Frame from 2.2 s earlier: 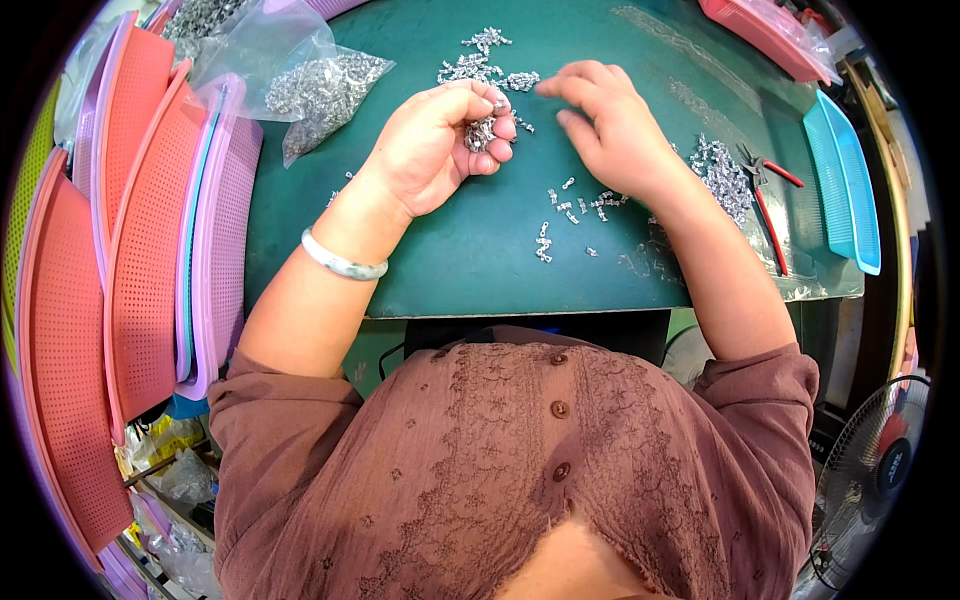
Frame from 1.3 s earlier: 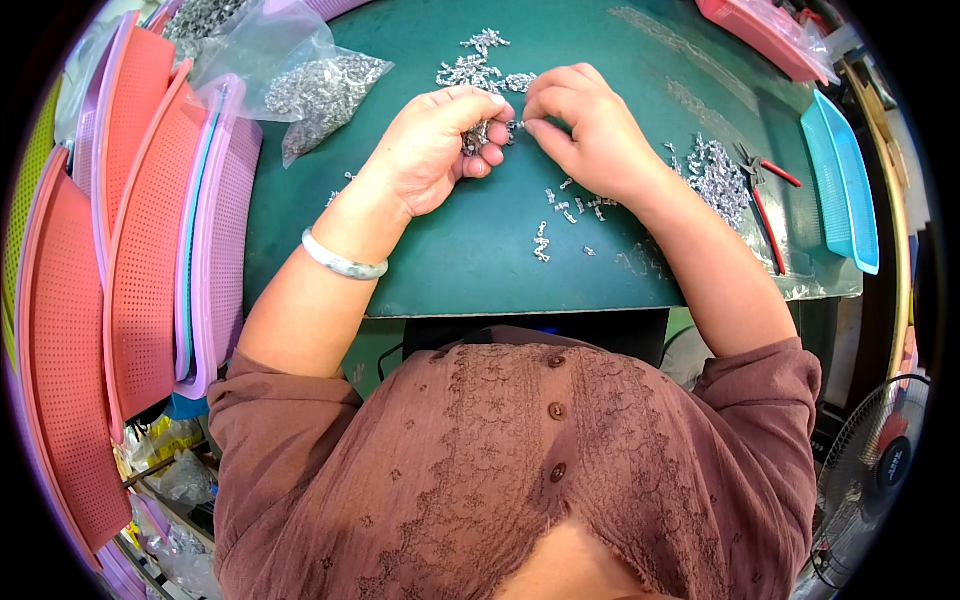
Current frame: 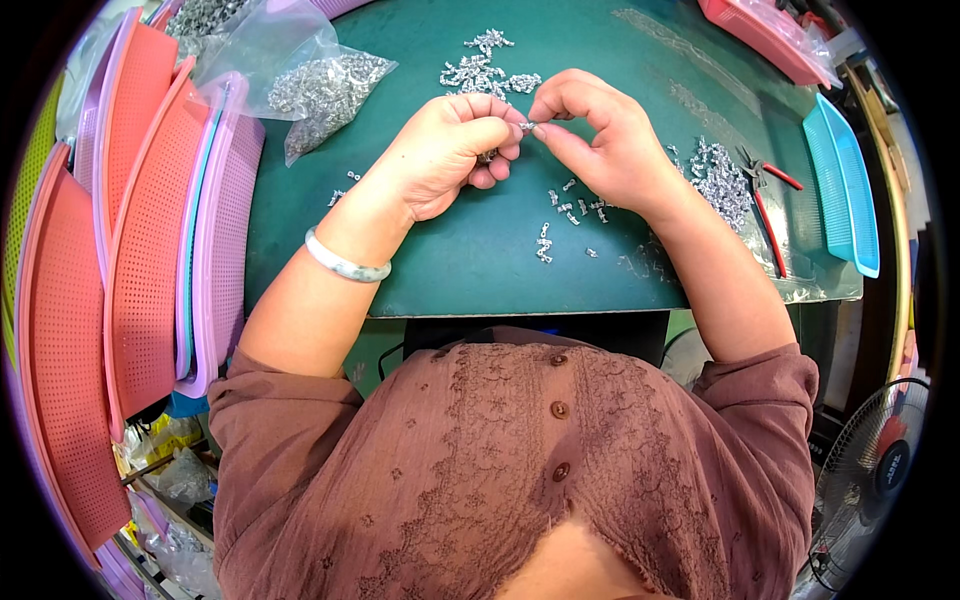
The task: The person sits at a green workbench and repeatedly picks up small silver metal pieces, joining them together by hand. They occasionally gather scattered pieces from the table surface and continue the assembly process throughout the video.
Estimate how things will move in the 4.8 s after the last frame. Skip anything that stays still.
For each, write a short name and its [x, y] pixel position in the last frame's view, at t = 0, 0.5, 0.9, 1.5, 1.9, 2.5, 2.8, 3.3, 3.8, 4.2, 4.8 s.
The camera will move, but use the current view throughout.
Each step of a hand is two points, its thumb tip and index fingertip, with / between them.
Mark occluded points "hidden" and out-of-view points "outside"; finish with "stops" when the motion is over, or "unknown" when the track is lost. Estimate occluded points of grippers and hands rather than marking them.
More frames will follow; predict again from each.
handful of small silver metal pieces: [486, 156] [478, 151] [448, 96] hidden hidden hidden hidden hidden hidden hidden hidden
pile of small silver metal pieces: [483, 70] [483, 70] [483, 70] [483, 70] [483, 70] [503, 91] [512, 85] [509, 66] [530, 94] [529, 116] [542, 132]
left hand: [513, 130]/[521, 128] [513, 117]/[517, 125] [460, 58]/[476, 59] outside outside [507, 145]/[501, 59] [537, 132]/[516, 48] [554, 114]/[544, 61] [546, 155]/[522, 68] [548, 159]/[503, 77] [545, 134]/[517, 75]
right hand: [547, 130]/[544, 119] [576, 161]/[571, 147] [577, 151]/[574, 139] [568, 137]/[567, 132] [570, 116]/[562, 112] [544, 225]/[537, 183] [554, 237]/[564, 224] [661, 174]/[664, 168] [533, 60]/[522, 36] [500, 76]/[490, 66] [563, 129]/[546, 95]

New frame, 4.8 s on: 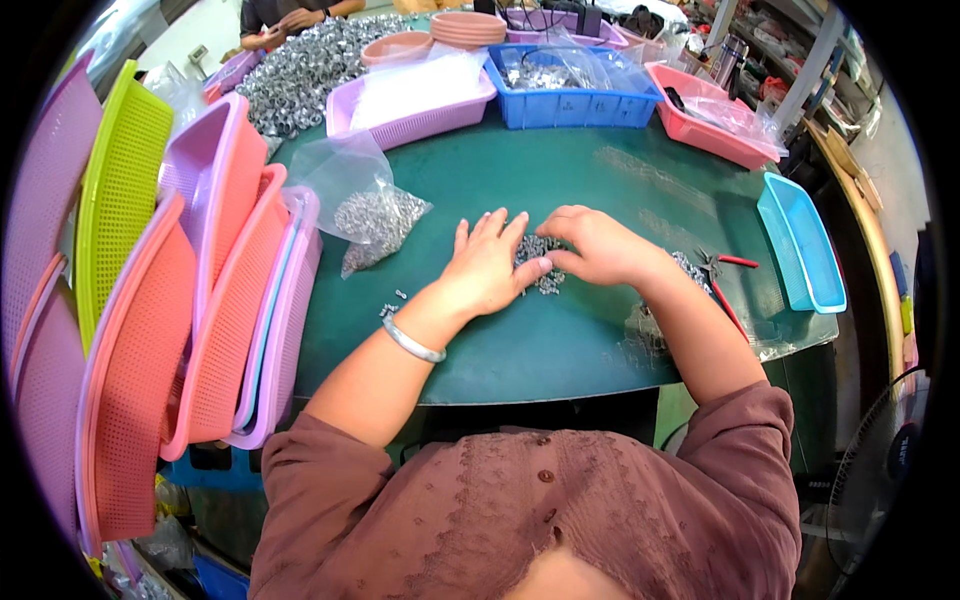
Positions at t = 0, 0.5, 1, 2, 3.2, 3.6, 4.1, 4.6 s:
tiny silver metal piece: hidden hidden hidden [544, 263] [546, 253] [547, 254] [551, 256] [524, 256]
left hand: [542, 264]/[521, 216] [532, 247]/[533, 226] [510, 251]/[532, 237] [536, 265]/[531, 262] [535, 259]/[535, 255] [537, 260]/[538, 255] [541, 260]/[540, 256] [520, 251]/[530, 244]
right hand: [555, 260]/[542, 233] [577, 265]/[559, 250] [561, 274]/[552, 263] [555, 262]/[548, 256] [556, 257]/[555, 251] [557, 258]/[556, 253] [559, 260]/[557, 253] [569, 291]/[569, 289]

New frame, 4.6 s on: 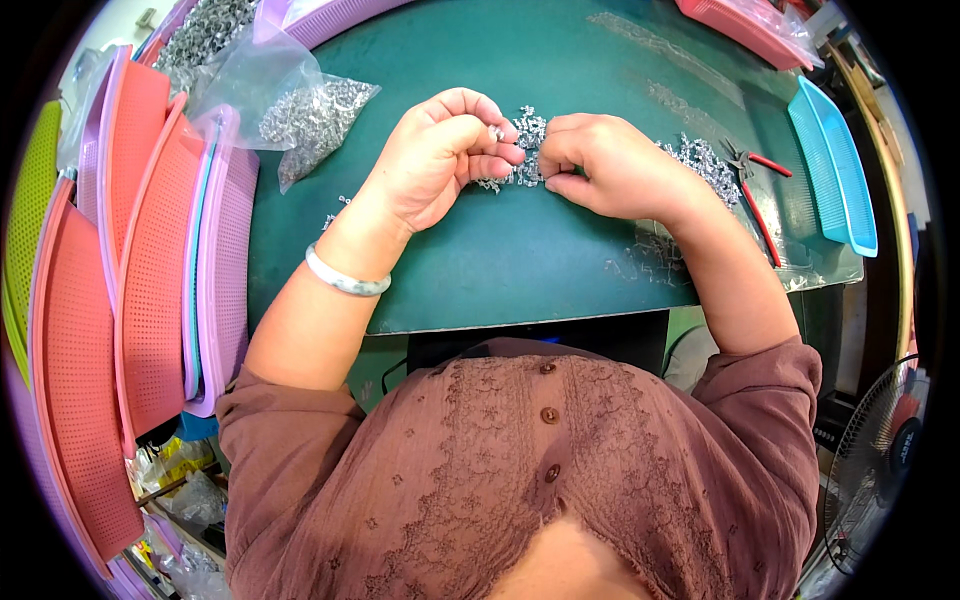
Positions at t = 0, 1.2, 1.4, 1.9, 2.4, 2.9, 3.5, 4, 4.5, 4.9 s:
tiny silver metal piece: hidden hidden hidden hidden hidden [544, 160] [540, 151] [536, 142] stops
left hand: [491, 128]/[503, 118] [526, 138]/[529, 144] [528, 142]/[531, 142] [528, 138]/[533, 134] [508, 136]/[521, 133] [532, 153]/[535, 159] [533, 148]/[534, 157] [531, 140]/[530, 149] [533, 143]/[531, 139] [536, 151]/[531, 139]
right hand: [562, 178]/[563, 175] [546, 150]/[546, 139] [547, 145]/[550, 135] [549, 140]/[555, 129] [573, 169]/[575, 168] [561, 163]/[564, 157] [554, 149]/[549, 129] stops

